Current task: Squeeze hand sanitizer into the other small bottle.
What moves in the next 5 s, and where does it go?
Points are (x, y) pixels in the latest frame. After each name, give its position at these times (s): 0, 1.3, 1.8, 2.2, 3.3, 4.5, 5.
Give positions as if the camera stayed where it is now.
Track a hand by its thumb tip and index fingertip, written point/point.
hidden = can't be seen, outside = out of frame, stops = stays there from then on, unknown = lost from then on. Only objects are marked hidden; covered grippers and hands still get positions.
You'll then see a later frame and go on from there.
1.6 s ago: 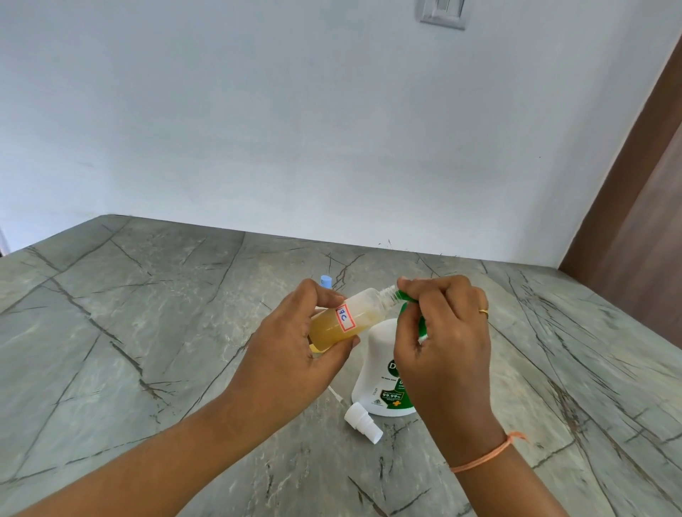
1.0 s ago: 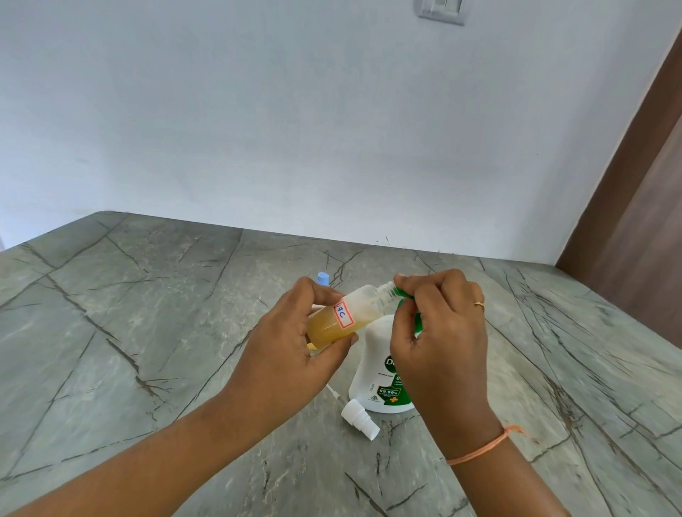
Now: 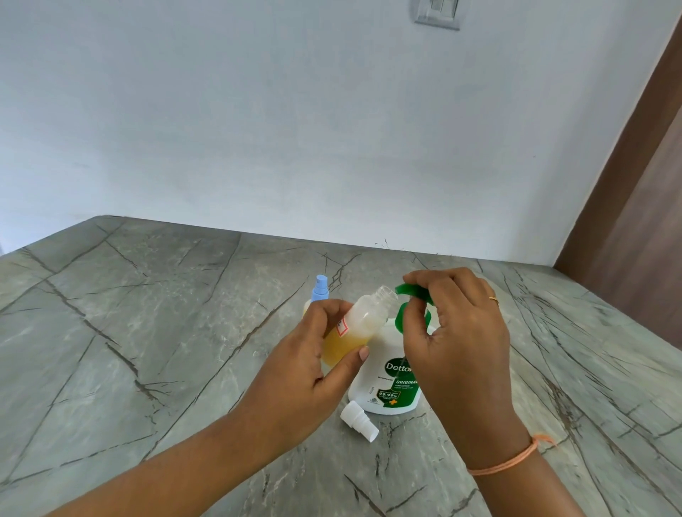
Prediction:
left hand: (371, 350)/(364, 314) (368, 352)/(350, 318) stops
right hand: (419, 298)/(411, 279) (417, 297)/(409, 291) (415, 301)/(409, 291) (412, 301)/(403, 294) stops

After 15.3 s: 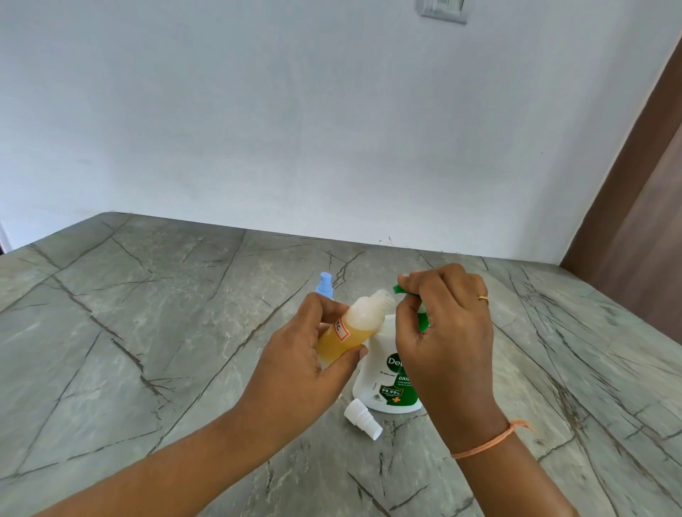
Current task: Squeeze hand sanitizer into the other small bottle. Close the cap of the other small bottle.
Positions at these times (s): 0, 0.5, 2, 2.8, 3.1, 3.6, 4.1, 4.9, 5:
small clear bottle with red-edged sticker: (352, 327) (354, 331) (334, 337) (309, 351) (311, 352) (294, 357) stops
white spray cap with tube: (362, 419) (362, 419) (362, 419) (362, 419) (353, 411) (337, 398) (354, 311) (297, 280) (305, 292)
left hand: (369, 349)/(354, 318) (372, 352)/(357, 323) (347, 353)/(339, 320) (325, 361)/(304, 333) (324, 366)/(306, 335) (310, 369)/(289, 336) (304, 365)/(284, 335) stops
right hand: (416, 289)/(405, 285) (417, 290)/(406, 283) (418, 290)/(403, 268) (361, 317)/(352, 303) (322, 387)/(323, 378) (327, 385)/(327, 368) (334, 313)/(331, 300) (283, 293)/(281, 274) (287, 302)/(286, 283)

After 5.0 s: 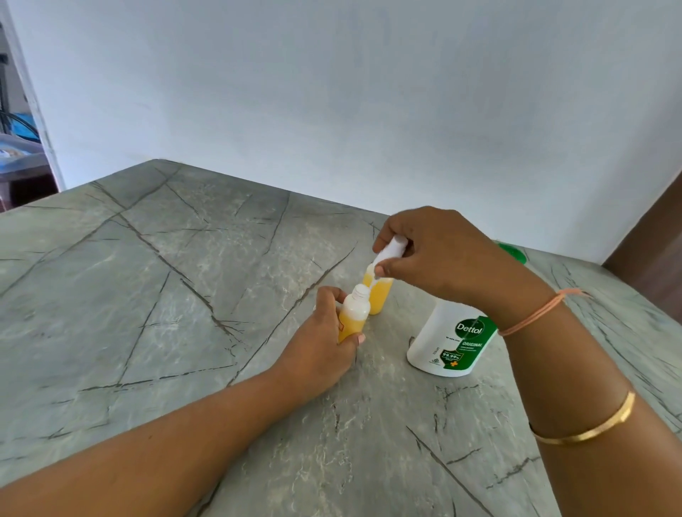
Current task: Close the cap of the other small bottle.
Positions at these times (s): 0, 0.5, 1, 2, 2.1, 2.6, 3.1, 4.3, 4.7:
white spray cap with tube: (390, 254) (370, 264) (365, 276) (364, 282) (363, 282) (365, 282) (365, 282) (363, 286) (372, 288)
right hand: (369, 262)/(366, 244) (356, 271)/(349, 257) (352, 279)/(346, 268) (358, 295)/(354, 252) (354, 294)/(361, 253) (344, 300)/(364, 266) (340, 296)/(359, 283) (337, 307)/(362, 273) (340, 298)/(361, 269)

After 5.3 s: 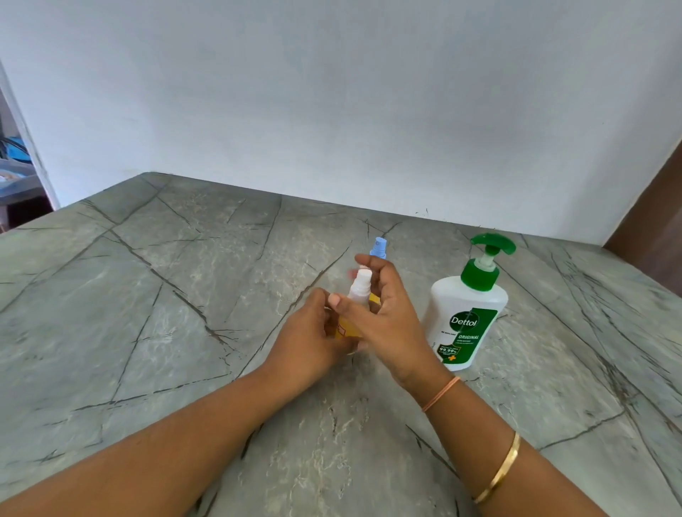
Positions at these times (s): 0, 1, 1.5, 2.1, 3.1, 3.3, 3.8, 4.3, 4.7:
small clear bottle with red-edged sticker: (348, 325) (349, 324) (349, 322) (347, 324) (339, 331) (345, 331) (345, 323) (341, 319) (316, 280)
white spray cap with tube: (361, 285) (363, 286) (357, 283) (357, 285) (361, 288) (367, 287) (355, 285) (353, 281) (319, 242)
left hand: (363, 335)/(344, 310) (363, 338)/(345, 311) (362, 341)/(341, 315) (367, 343)/(345, 313) (353, 329)/(350, 313) (361, 333)/(359, 304) (352, 348)/(351, 311) (356, 335)/(343, 305) (331, 291)/(313, 270)
right hand: (332, 296)/(348, 261) (335, 298)/(346, 276) (335, 297)/(347, 280) (337, 299)/(340, 283) (337, 287)/(343, 303) (336, 283)/(347, 300) (338, 297)/(331, 293) (333, 288)/(335, 286) (371, 285)/(385, 251)

